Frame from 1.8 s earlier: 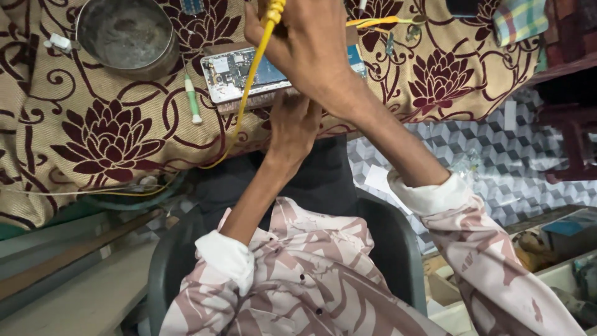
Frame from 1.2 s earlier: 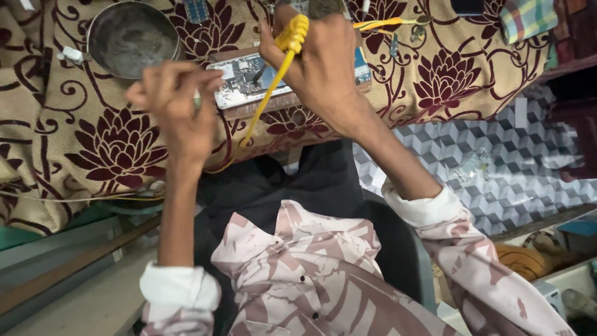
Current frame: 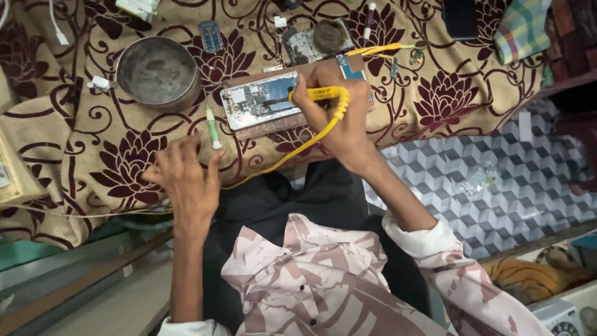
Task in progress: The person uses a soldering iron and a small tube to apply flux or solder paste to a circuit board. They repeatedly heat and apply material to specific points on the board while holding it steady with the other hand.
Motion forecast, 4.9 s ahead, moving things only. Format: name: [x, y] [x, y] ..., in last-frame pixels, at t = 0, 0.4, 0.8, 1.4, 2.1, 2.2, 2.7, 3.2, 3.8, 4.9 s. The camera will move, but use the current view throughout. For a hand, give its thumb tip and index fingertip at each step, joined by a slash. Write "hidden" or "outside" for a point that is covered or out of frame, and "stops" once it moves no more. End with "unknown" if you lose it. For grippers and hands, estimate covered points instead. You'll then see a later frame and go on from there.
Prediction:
yellow soldering iron: [310, 94] [309, 100] [311, 104] [324, 103] [377, 58] [377, 56] [374, 53] [375, 57] [373, 63] [375, 64]
green and white precision screwdriver: [212, 125] [186, 124] [210, 108] [203, 100] [204, 111] [204, 109] [200, 112] [197, 107] [191, 103] [195, 107]
left hand: [224, 151]/[196, 134] [186, 135]/[178, 127] [207, 114]/[205, 101] [206, 105]/[201, 83] [214, 114]/[188, 84] [214, 113]/[193, 85] [211, 114]/[188, 86] [207, 109]/[179, 78] [201, 107]/[171, 80] [212, 110]/[176, 80]
right hand: [295, 77]/[308, 96] [307, 84]/[318, 104] [310, 98]/[313, 99] [342, 91]/[333, 105] [400, 56]/[381, 55] [398, 55]/[379, 56] [394, 51]/[377, 54] [395, 52]/[377, 56] [394, 59]/[379, 61] [398, 60]/[382, 60]

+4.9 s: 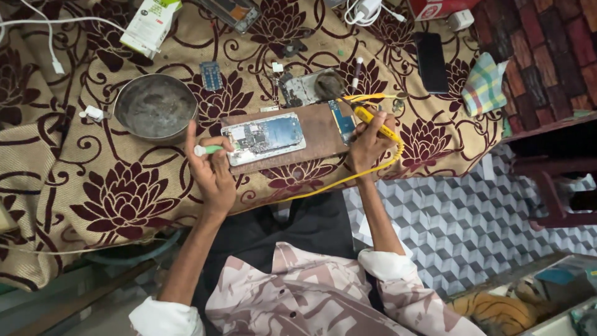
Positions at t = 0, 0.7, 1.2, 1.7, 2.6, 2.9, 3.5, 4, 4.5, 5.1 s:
yellow soldering iron: [364, 114] [353, 136] [337, 138] [341, 134] [333, 142] [332, 142] [332, 143] [323, 128] [300, 111] [292, 104]
left hand: [222, 150]/[192, 123] [222, 148]/[199, 121] [211, 139]/[208, 131] [221, 144]/[221, 136] [212, 145]/[211, 136] [211, 148]/[212, 136] [209, 145]/[211, 135] stops
right hand: [383, 112]/[369, 111] [353, 141]/[358, 131] [358, 146]/[347, 133] [368, 134]/[350, 134] [361, 135]/[341, 137] [359, 137]/[341, 139] [356, 135]/[340, 141] [345, 113]/[331, 128] [307, 85]/[306, 103] [281, 85]/[292, 78]

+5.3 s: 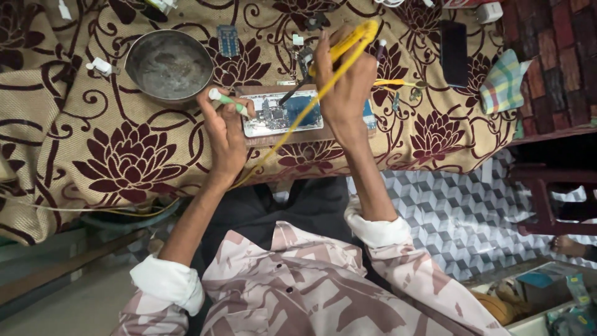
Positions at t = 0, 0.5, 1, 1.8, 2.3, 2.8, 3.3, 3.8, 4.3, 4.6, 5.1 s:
yellow soldering iron: [326, 60] [324, 71] [321, 78] [319, 71] [343, 83] [347, 102] [349, 105] [375, 110] [393, 111] [393, 116] [367, 125]
left hand: [230, 104]/[230, 94] [230, 103]/[229, 91] [233, 104]/[233, 94] [234, 102]/[232, 90] [234, 101]/[224, 83] [230, 104]/[230, 92] [230, 106]/[231, 94] [228, 105]/[224, 93] [225, 107]/[222, 96] [227, 110]/[226, 101] [232, 110]/[230, 101]
right hand: [324, 35]/[323, 46] [302, 61]/[319, 73] [330, 52]/[324, 52] [313, 74]/[313, 68] [331, 84]/[338, 78] [355, 89]/[351, 106] [373, 93]/[354, 102] [406, 105]/[385, 107] [405, 106]/[397, 111] [405, 109]/[396, 114] [393, 124]/[384, 125]

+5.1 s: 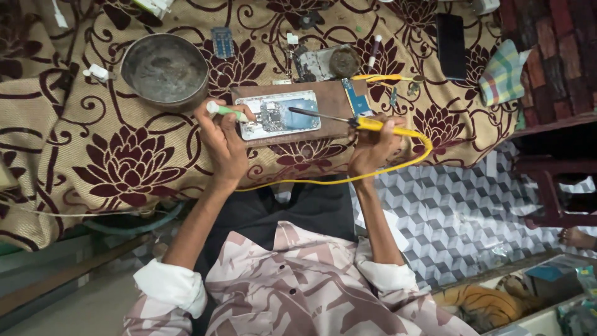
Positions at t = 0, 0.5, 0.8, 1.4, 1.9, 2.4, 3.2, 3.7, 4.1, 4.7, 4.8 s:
yellow soldering iron: [367, 123] [338, 139] [334, 150] [326, 162] [332, 164] [367, 139] [336, 144] [340, 141] [369, 141] [390, 136] [401, 123]
right hand: [393, 122]/[384, 123] [357, 142]/[355, 138] [349, 156]/[352, 150] [335, 168]/[337, 164] [344, 172]/[345, 166] [387, 148]/[369, 139] [353, 150]/[345, 142] [352, 144]/[348, 138] [391, 143]/[376, 140] [407, 139]/[390, 139] [420, 134]/[402, 124]

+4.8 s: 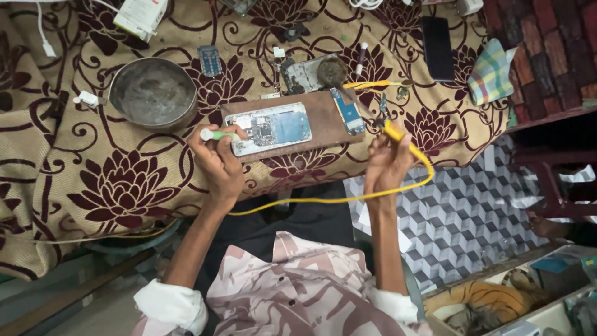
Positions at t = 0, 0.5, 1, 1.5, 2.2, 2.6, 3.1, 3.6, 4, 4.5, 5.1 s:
yellow soldering iron: [392, 130] [375, 100] [368, 97] [368, 94] [390, 108] [361, 127] [344, 132] [344, 138] [341, 138] [325, 126] [313, 112]
right hand: [411, 140]/[393, 131] [386, 104]/[382, 97] [379, 99]/[374, 92] [376, 94]/[375, 89] [395, 123]/[397, 104] [383, 128]/[366, 123] [369, 133]/[351, 126] [366, 137]/[351, 133] [360, 133]/[349, 134] [331, 119]/[333, 126] [298, 95]/[310, 115]

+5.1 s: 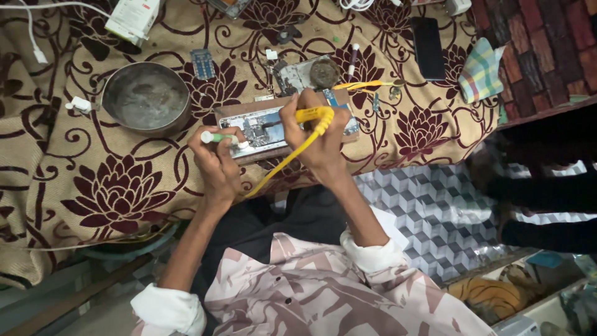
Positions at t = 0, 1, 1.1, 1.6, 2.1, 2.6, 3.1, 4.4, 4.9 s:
yellow soldering iron: [302, 116] [306, 122] [307, 124] [323, 132] [330, 138] [331, 139] [332, 138] [329, 135] [295, 122]
right hand: [287, 100]/[300, 119] [300, 108]/[306, 121] [308, 111]/[310, 121] [333, 122]/[330, 131] [349, 129]/[345, 133] [351, 132]/[344, 134] [352, 131]/[346, 135] [346, 128]/[346, 132] [281, 109]/[293, 115]

